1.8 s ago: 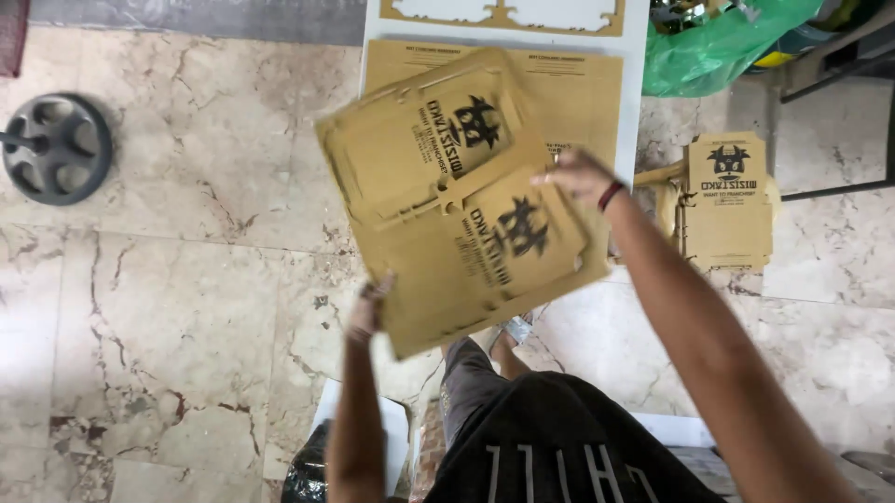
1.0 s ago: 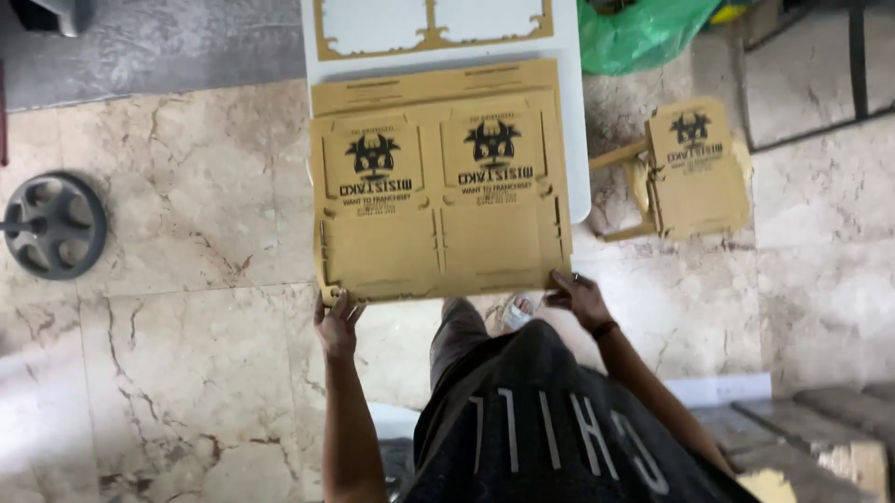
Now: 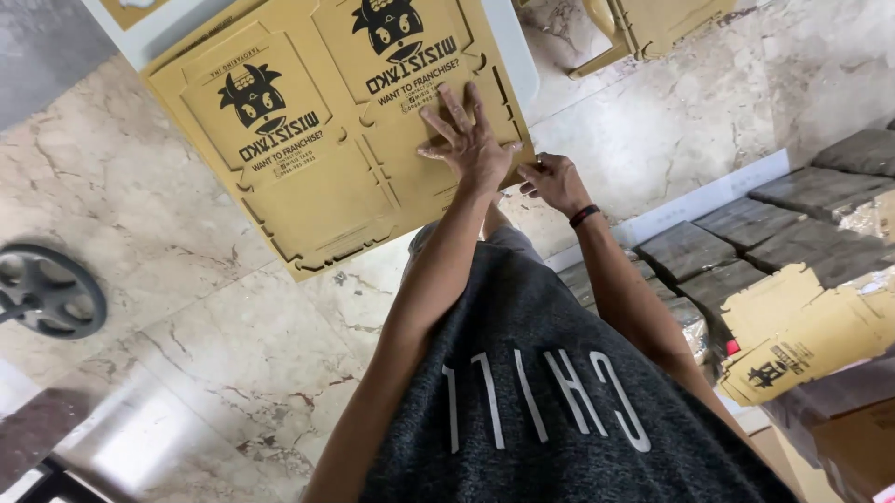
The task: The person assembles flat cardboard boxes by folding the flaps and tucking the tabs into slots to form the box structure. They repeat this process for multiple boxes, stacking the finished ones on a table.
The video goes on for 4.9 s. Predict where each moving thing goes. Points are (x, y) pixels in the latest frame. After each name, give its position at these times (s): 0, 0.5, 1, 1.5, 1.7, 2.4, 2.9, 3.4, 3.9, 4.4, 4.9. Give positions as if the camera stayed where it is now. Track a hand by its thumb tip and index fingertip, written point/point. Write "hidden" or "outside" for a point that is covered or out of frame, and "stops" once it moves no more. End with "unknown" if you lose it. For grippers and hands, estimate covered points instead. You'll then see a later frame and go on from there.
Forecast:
left hand: (527, 145)/(464, 82) (499, 153)/(472, 85) (478, 168)/(471, 94) (502, 163)/(473, 94) (512, 166)/(472, 95) (499, 167)/(480, 96) (429, 184)/(467, 159) (416, 176)/(470, 171) (417, 178)/(468, 172) (404, 171)/(466, 178) (409, 182)/(465, 177)
right hand: (518, 166)/(524, 175) (523, 161)/(523, 159) (515, 161)/(518, 156) (534, 166)/(534, 168) (525, 148)/(518, 188) (508, 156)/(520, 191) (482, 181)/(475, 205) (452, 185)/(447, 205) (442, 190)/(437, 211) (423, 202)/(420, 227) (421, 206)/(416, 226)

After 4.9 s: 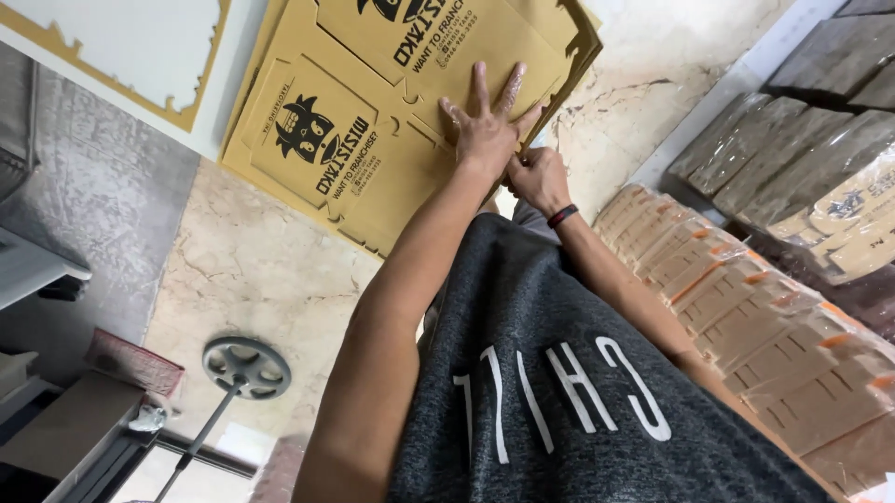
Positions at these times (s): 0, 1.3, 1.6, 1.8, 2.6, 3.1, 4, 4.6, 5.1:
left hand: (484, 138)/(540, 101) (480, 151)/(520, 86) (477, 150)/(520, 87) (479, 138)/(519, 76) (477, 124)/(524, 61) (523, 129)/(520, 99) (612, 94)/(594, 67) outside outside
right hand: (508, 156)/(511, 179) (488, 163)/(487, 179) (491, 164)/(492, 187) (492, 159)/(498, 189) (494, 161)/(507, 196) (611, 54)/(581, 71) (594, 8)/(587, 19) (580, 16)/(577, 26) (578, 47)/(582, 79)

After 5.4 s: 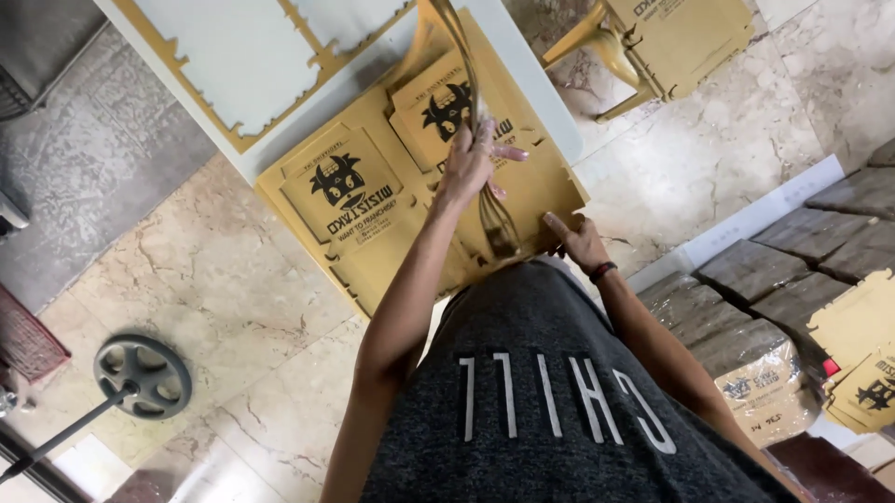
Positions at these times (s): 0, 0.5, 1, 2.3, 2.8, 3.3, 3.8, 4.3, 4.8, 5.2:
printed flat cardboard box blank: (489, 161) (589, 135) (850, 204) outside (667, 1) (672, 1) stops
left hand: (490, 120)/(495, 125) (518, 142)/(515, 141) (570, 130)/(560, 149) outside outside outside outside (564, 201)/(554, 182) (366, 315)/(351, 310) (386, 335)/(382, 333)
right hand: (541, 216)/(545, 246) (649, 187)/(663, 191) outside (747, 24)/(762, 31) (719, 25)/(733, 20) (728, 22)/(738, 23) (766, 70)/(775, 85) (660, 195)/(648, 196) (545, 237)/(535, 246) (540, 225)/(529, 244)

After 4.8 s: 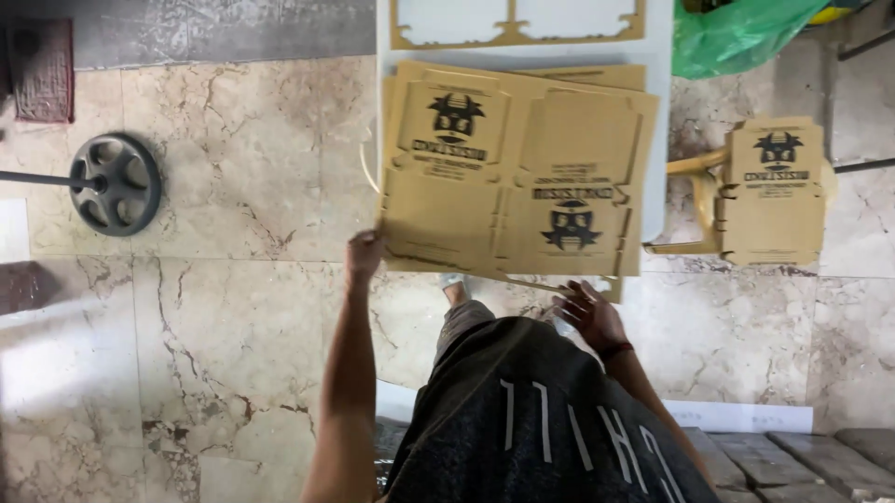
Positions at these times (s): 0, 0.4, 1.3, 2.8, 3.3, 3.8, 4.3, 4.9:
die-cut cardboard sheet frame: (509, 176) (512, 172) (493, 188) stops
printed flat cardboard box blank: (446, 168) (451, 180) (431, 192) stops
left hand: (383, 240)/(371, 229) (389, 267)/(385, 264) (459, 255)/(427, 210) (484, 246)/(504, 269) (491, 258)/(497, 266) (475, 238)/(505, 255) (479, 280)/(485, 215) (464, 267)/(482, 215)
right hand: (583, 276)/(566, 281) (588, 261)/(566, 273) (489, 268)/(486, 276) (477, 265)/(481, 275) (486, 269)/(477, 282) (470, 282)/(474, 281) (490, 266)/(479, 286) (480, 262)/(474, 278)

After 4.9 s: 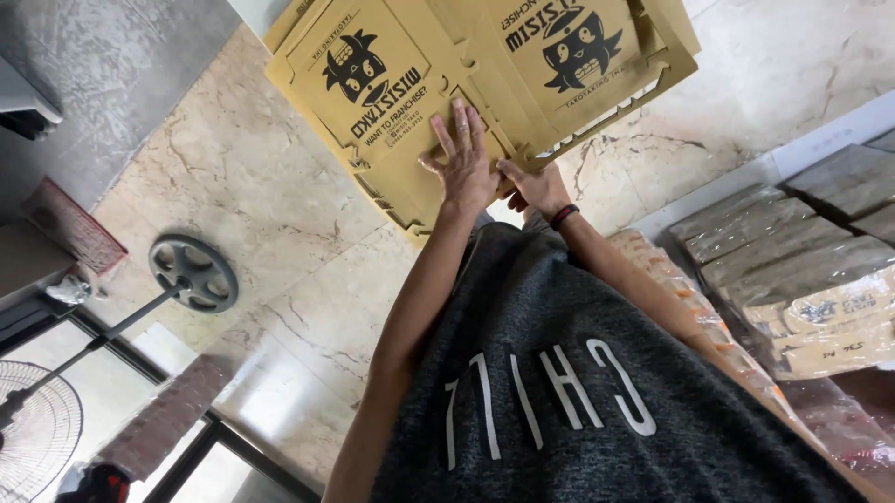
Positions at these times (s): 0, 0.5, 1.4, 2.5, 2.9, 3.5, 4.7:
left hand: (489, 176)/(470, 110) (475, 164)/(462, 133) (375, 186)/(334, 177) (353, 180)/(344, 144) (349, 177)/(340, 142) (353, 174)/(340, 142) (322, 170)/(330, 145)
right hand: (500, 167)/(505, 186) (501, 163)/(505, 173) (650, 39)/(684, 16) (655, 42)/(693, 18) (669, 37)/(708, 39) outside outside

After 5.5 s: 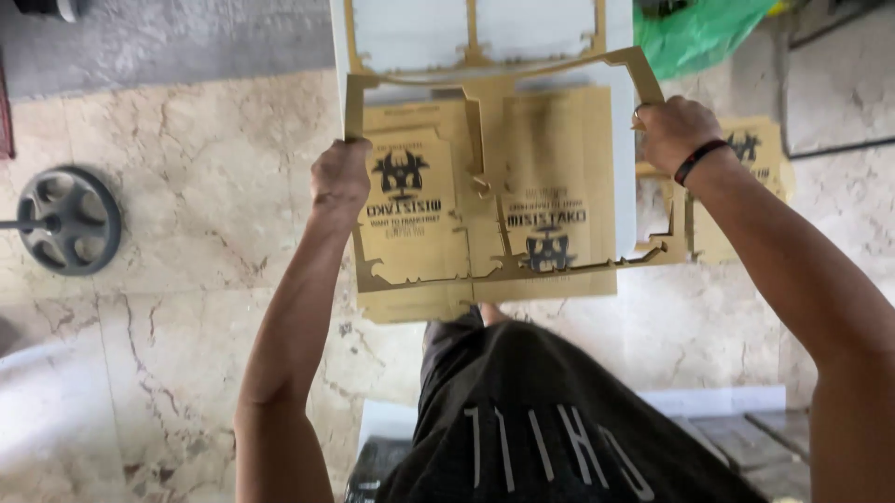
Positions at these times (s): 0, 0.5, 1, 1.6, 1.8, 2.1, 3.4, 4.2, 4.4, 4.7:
die-cut cardboard sheet frame: (482, 184) outside outside outside outside outside stops
printed flat cardboard box blank: (411, 226) (411, 226) (411, 226) (411, 226) (411, 226) (411, 226) (710, 266) (737, 189) (727, 191) (723, 199)
left hand: (350, 175)/(368, 158) outside outside outside outside (360, 220)/(322, 205) (662, 301)/(648, 287) (635, 159)/(627, 133) stops
right hand: (644, 141)/(641, 126) outside outside outside outside (516, 203)/(525, 180) (751, 328)/(741, 323) (768, 238)/(762, 244) (751, 235)/(746, 241) (756, 240)/(747, 251)

